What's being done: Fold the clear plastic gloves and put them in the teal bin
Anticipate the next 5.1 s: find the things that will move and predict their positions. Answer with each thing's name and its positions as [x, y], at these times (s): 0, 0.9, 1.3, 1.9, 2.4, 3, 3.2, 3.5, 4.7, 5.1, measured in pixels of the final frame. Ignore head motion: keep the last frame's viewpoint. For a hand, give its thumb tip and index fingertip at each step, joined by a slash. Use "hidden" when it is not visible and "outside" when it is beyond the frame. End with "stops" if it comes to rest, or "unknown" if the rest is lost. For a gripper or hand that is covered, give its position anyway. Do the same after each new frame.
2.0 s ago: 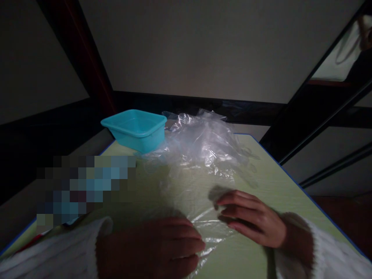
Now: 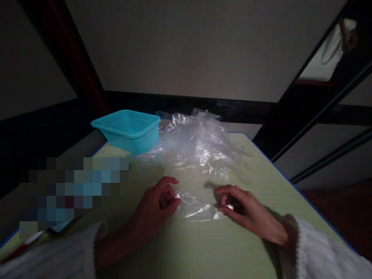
clear plastic glove: [195, 200] [196, 197] [197, 199] [197, 198] [197, 203] [191, 211] [188, 211] [188, 210] stops
left hand: [179, 198]/[179, 187] [192, 256]/[205, 208] [194, 269]/[204, 210] [193, 271]/[204, 215] [189, 253]/[197, 206] [170, 190]/[171, 177] [165, 180]/[164, 179] [168, 181]/[167, 180] [160, 172]/[162, 163] [169, 182]/[167, 168]
right hand: [220, 205]/[214, 196] [222, 262]/[201, 202] [224, 268]/[201, 207] [227, 248]/[206, 198] [226, 242]/[206, 197] [227, 239]/[207, 200] [226, 237]/[207, 201] [226, 234]/[207, 201] [225, 231]/[207, 203] [224, 230]/[209, 203]

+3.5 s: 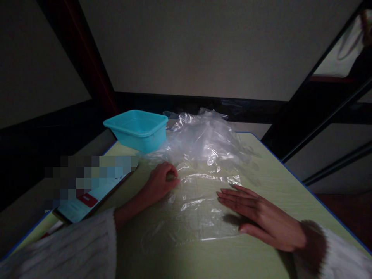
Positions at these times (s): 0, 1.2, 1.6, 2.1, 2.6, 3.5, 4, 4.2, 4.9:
left hand: [176, 180]/[175, 179] [168, 170]/[170, 162] [177, 180]/[175, 167] [178, 180]/[171, 181] [177, 178]/[175, 176] [155, 166]/[157, 164] [157, 171]/[162, 170] [168, 187]/[168, 184] [168, 195]/[172, 193]
right hand: [236, 234]/[216, 201] [235, 231]/[215, 203] [234, 230]/[217, 202] [235, 231]/[218, 204] [235, 230]/[218, 204] [233, 228]/[217, 203] stops

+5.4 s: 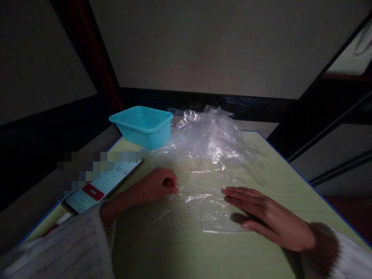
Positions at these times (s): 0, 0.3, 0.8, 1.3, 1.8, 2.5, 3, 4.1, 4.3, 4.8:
clear plastic glove: [199, 203] [199, 203] [198, 203] [198, 203] [203, 206] [198, 215] stops
left hand: [176, 190]/[172, 193] [177, 187]/[168, 185] [166, 189]/[170, 179] [154, 179]/[161, 169] [191, 221]/[206, 215] [176, 172]/[180, 171] [179, 171]/[184, 167] [181, 173]/[186, 166] [182, 175]/[188, 171] [181, 180]/[185, 170]
right hand: [238, 226]/[222, 200] [239, 227]/[223, 201] [239, 226]/[222, 200] [240, 228]/[223, 201] [239, 241]/[218, 217] [243, 236]/[222, 213] [241, 234]/[219, 209] [241, 231]/[221, 208] stops

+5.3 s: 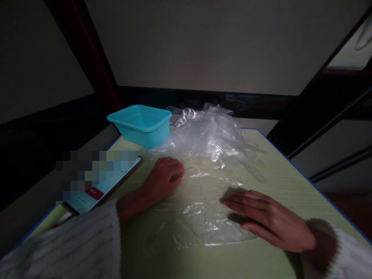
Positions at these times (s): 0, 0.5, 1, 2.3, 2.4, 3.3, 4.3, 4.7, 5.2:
clear plastic glove: [198, 212] [199, 212] [200, 212] [200, 210] [201, 209] [205, 210] [200, 218] [205, 220] [206, 219]
left hand: [181, 173]/[184, 176] [183, 192]/[187, 194] [191, 204]/[200, 186] [177, 181]/[180, 180] [176, 182]/[181, 176] [186, 230]/[199, 226] [179, 192]/[181, 191] [181, 195]/[188, 184] [191, 220]/[197, 189]
right hand: [241, 228]/[222, 206] [239, 222]/[221, 202] [211, 220]/[204, 188] [237, 209]/[227, 200] [238, 211]/[229, 205] [236, 206]/[230, 203] [239, 272]/[213, 251] [235, 237]/[215, 214] [231, 210]/[216, 193]

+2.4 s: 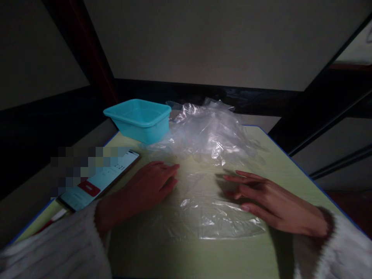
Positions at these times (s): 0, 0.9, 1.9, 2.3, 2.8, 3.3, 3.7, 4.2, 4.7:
clear plastic glove: [201, 207] [205, 208] [200, 216] [205, 218] [205, 216] [208, 220] [209, 218] [208, 215] [206, 215]
left hand: [176, 178]/[180, 173] [185, 227]/[198, 224] [178, 189]/[180, 188] [180, 192]/[187, 181] [190, 217]/[197, 186] [196, 257]/[213, 211] [188, 207]/[196, 176] [182, 195]/[186, 167] [183, 184]/[186, 165]
right hand: [239, 209]/[229, 203] [237, 204]/[231, 200] [240, 272]/[213, 250] [236, 236]/[215, 212] [232, 208]/[216, 190] [229, 212]/[213, 190] [229, 203]/[218, 186] [227, 200]/[217, 182] [224, 198]/[215, 176]

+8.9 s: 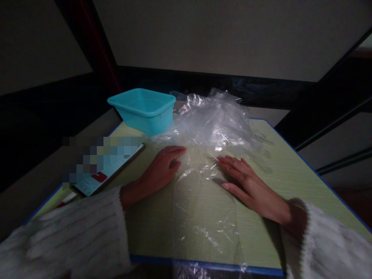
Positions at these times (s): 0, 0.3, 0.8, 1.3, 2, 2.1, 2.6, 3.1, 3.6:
left hand: [178, 162]/[187, 152] [178, 161]/[188, 145] [190, 169]/[200, 160] [197, 191]/[199, 163] [193, 172]/[196, 155] [190, 164]/[192, 147] [180, 158]/[182, 146] [192, 175]/[201, 158] [192, 182]/[197, 157]
right hand: [222, 184]/[215, 163] [221, 181]/[217, 161] [218, 193]/[208, 164] [215, 202]/[207, 167] [215, 199]/[207, 167] stops

